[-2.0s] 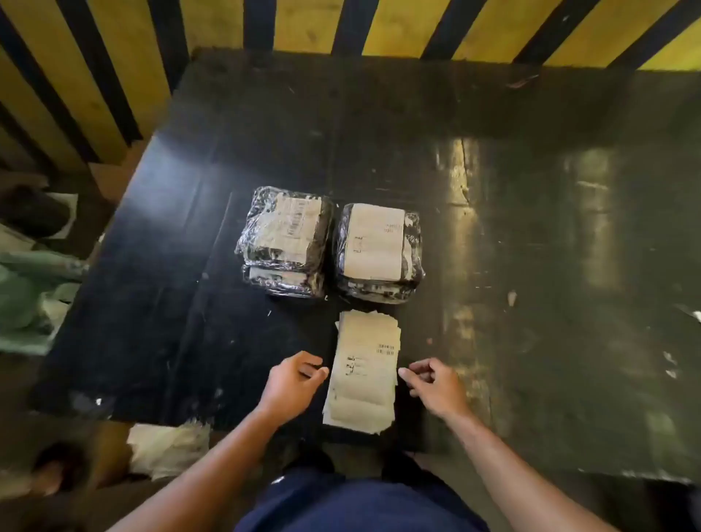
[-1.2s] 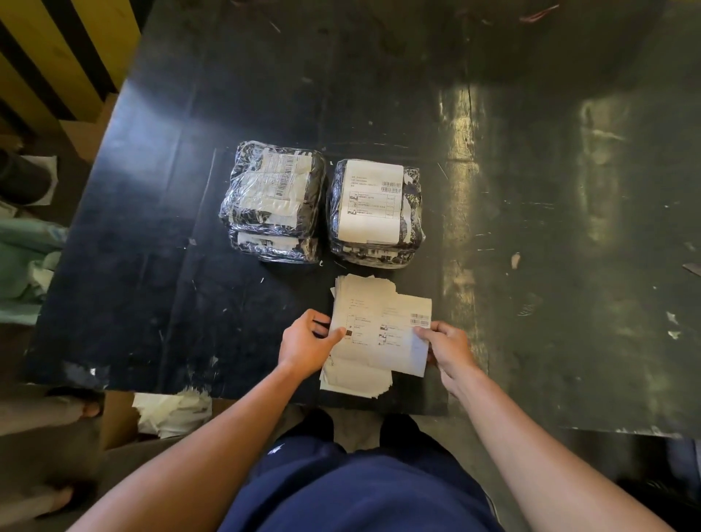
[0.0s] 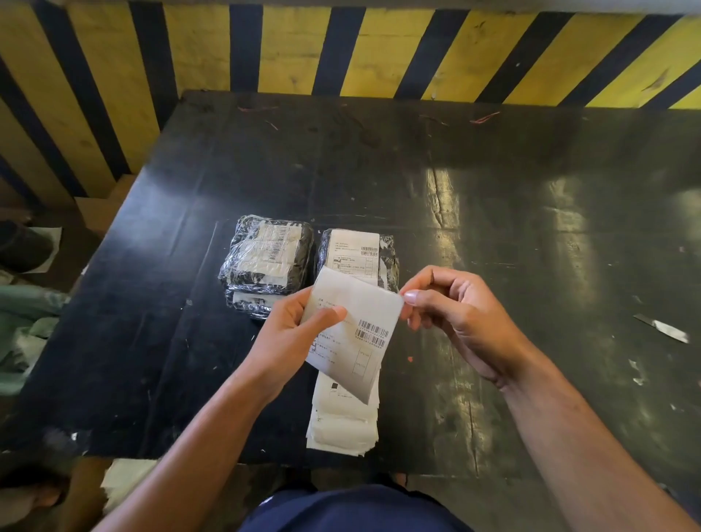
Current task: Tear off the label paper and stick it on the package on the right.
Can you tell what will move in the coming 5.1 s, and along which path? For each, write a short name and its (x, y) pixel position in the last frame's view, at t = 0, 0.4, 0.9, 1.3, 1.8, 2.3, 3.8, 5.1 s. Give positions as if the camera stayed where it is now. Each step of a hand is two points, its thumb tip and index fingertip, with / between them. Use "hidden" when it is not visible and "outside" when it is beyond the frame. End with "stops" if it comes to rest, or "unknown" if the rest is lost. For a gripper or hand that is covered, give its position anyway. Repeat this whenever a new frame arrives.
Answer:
white shipping label: (350, 330) (354, 333) (353, 332) (373, 319) (397, 335) (361, 303) (354, 340) (371, 309)
label backing paper: hidden hidden hidden hidden hidden (400, 310) (427, 363) (420, 375)
left hand: (341, 305)/(350, 304) (345, 307)/(356, 306) (344, 305)/(358, 306) (356, 306)/(344, 284) (384, 315)/(379, 310) (332, 303)/(338, 306) (319, 323)/(328, 323) (329, 307)/(334, 307)
right hand: (406, 297)/(402, 300) (408, 301)/(404, 306) (407, 303)/(405, 310) (396, 308)/(402, 316) (383, 309)/(386, 316) (417, 303)/(426, 311) (440, 376)/(443, 371) (402, 313)/(405, 314)

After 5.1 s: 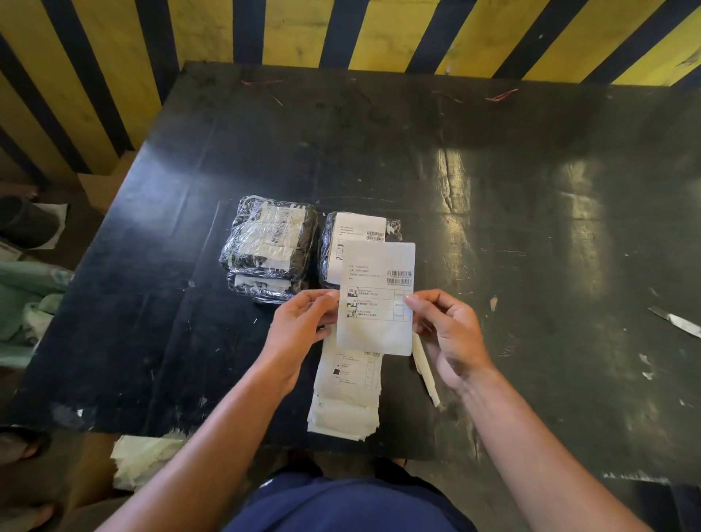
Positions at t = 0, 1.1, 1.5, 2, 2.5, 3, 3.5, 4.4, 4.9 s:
white shipping label: (376, 297) (360, 247) (358, 246) (358, 249) (358, 240) (357, 247) stops
left hand: (332, 294)/(338, 294) (339, 236)/(333, 240) (339, 233)/(333, 239) (339, 235)/(326, 235) (350, 277)/(349, 241) (355, 283)/(348, 242) (354, 283)/(346, 239) (349, 296)/(346, 241) (355, 334)/(352, 274)
right hand: (407, 302)/(410, 304) (384, 244)/(386, 249) (380, 244)/(383, 248) (378, 244)/(386, 246) (361, 273)/(364, 249) (370, 234)/(377, 207) (378, 258)/(375, 232) (363, 322)/(365, 274) (372, 303)/(373, 257)

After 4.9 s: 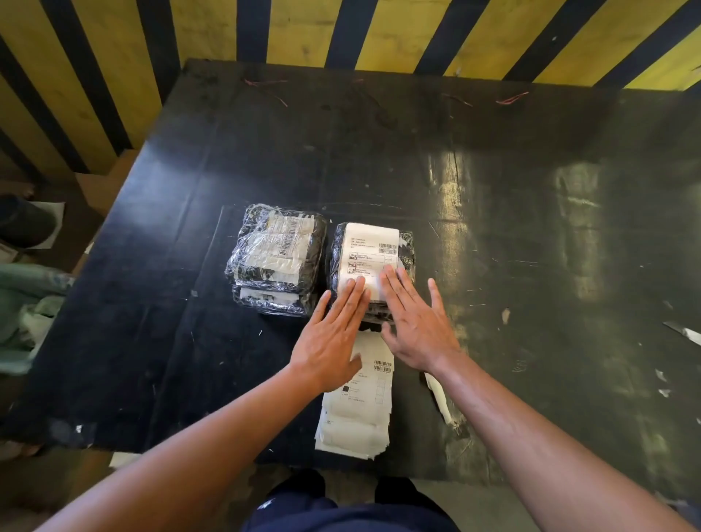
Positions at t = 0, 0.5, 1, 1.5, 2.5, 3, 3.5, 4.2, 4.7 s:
white shipping label: (369, 262) (369, 258) (371, 256) (373, 256) (383, 254) (374, 255) (385, 221) (472, 239) (564, 291)
black plastic-wrapped package: (372, 264) (372, 264) (372, 264) (372, 264) (372, 264) (372, 261) (379, 236) (454, 247) (545, 297)
left hand: (366, 351)/(363, 289) (364, 309)/(366, 273) (364, 293)/(372, 253) (369, 267)/(367, 242) (366, 254)/(344, 218) (342, 277)/(324, 275) (351, 224)/(334, 234) (420, 261)/(395, 254) (503, 314)/(477, 295)
right hand: (384, 319)/(385, 271) (382, 322)/(386, 269) (383, 327)/(388, 268) (386, 324)/(387, 269) (383, 303)/(395, 258) (401, 272)/(405, 288) (410, 222)/(417, 249) (472, 272)/(471, 274) (549, 327)/(547, 321)

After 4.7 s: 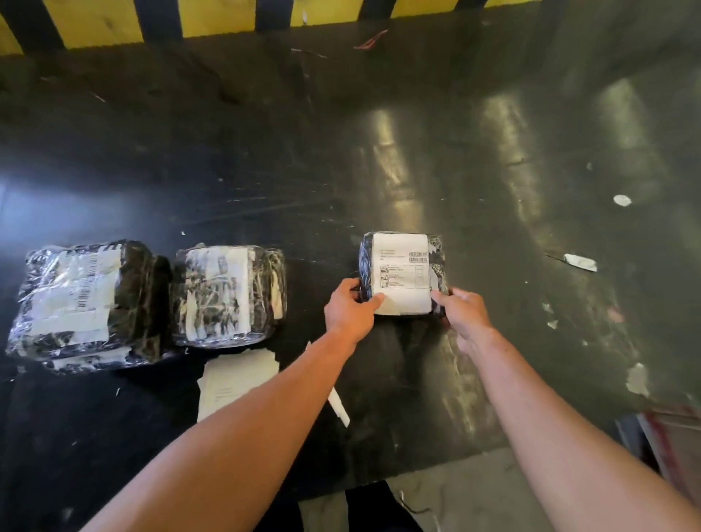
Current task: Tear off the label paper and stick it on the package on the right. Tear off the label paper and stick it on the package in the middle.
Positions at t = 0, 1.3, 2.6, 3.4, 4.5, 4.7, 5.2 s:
white shipping label: (401, 273) (396, 292) stops
black plastic-wrapped package: (403, 274) (395, 295) stops
white shipping label: (235, 386) (242, 412) (159, 424) (150, 430) (161, 433) (154, 432) (199, 468)
left hand: (381, 295)/(356, 278) (211, 424)/(198, 422) (95, 412)/(121, 405) (92, 415)/(113, 417) (131, 413)/(144, 390) (112, 438)/(112, 412) (126, 425)/(143, 413)
right hand: (432, 295)/(429, 289) (254, 408)/(274, 410) (197, 397)/(186, 403) (187, 398)/(171, 422) (116, 454)/(125, 458) (129, 430)/(123, 445) (147, 421)/(147, 432)

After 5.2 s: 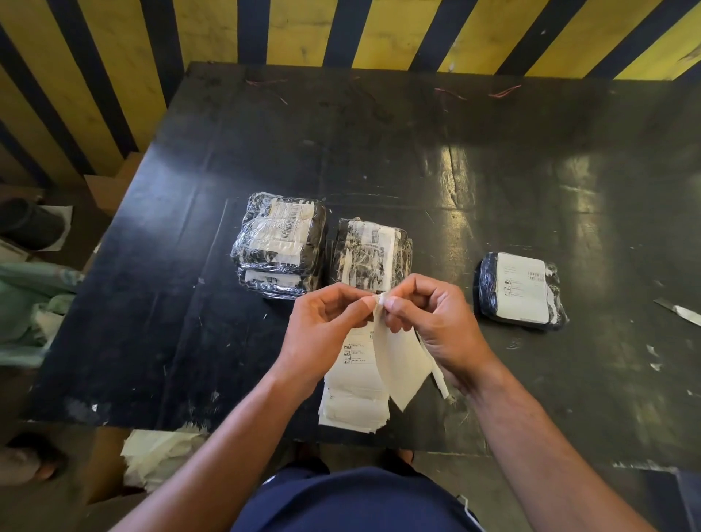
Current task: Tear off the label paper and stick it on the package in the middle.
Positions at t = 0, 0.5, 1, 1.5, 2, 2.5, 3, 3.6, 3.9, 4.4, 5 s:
white shipping label: (396, 351) (352, 292) (327, 284) (327, 292) (369, 321) (371, 318) (370, 308) (382, 296) (378, 277) (372, 251) (371, 254)
label backing paper: hidden (397, 296) (422, 308) (480, 327) (447, 351) hidden hidden hidden hidden hidden hidden
left hand: (368, 301)/(374, 298) (318, 289)/(326, 289) (271, 273)/(281, 270) (293, 281)/(301, 281) (335, 302)/(344, 304) (339, 300)/(350, 301) (321, 284)/(346, 293) (354, 295)/(355, 296) (355, 268)/(351, 272) (349, 243)/(346, 248) (350, 249)/(339, 243)
right hand: (385, 301)/(385, 307) (424, 299)/(427, 302) (470, 314)/(468, 315) (490, 324)/(492, 330) (450, 352)/(450, 352) (380, 346)/(394, 340) (391, 316)/(393, 321) (410, 303)/(412, 303) (400, 278)/(403, 282) (390, 253)/(393, 254) (389, 253)/(401, 257)

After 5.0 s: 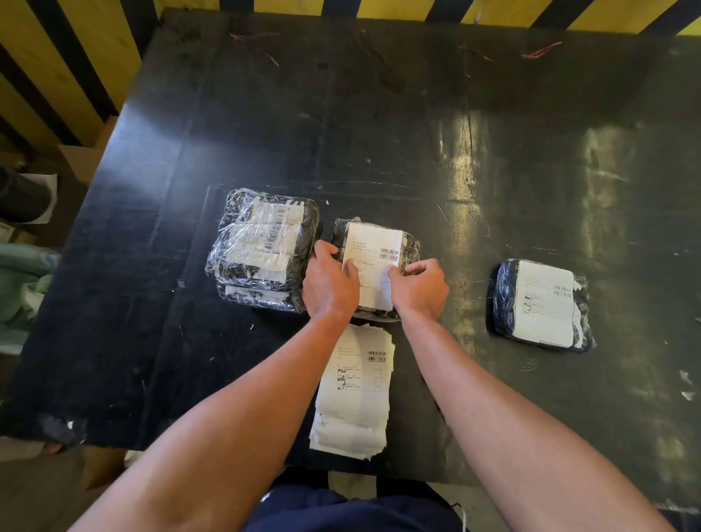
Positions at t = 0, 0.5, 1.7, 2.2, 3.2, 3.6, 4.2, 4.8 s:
left hand: (347, 259)/(334, 252) (357, 300)/(358, 262) (354, 302)/(351, 263) (355, 303)/(351, 264) (365, 336)/(366, 287) (354, 316)/(352, 279) (382, 279)/(382, 248) (376, 264)/(384, 230)
right hand: (392, 264)/(407, 268) (371, 299)/(371, 268) (376, 293)/(378, 257) (378, 334)/(383, 286) (371, 336)/(379, 282) (385, 329)/(381, 280) (377, 333)/(380, 284) (377, 333)/(380, 281)

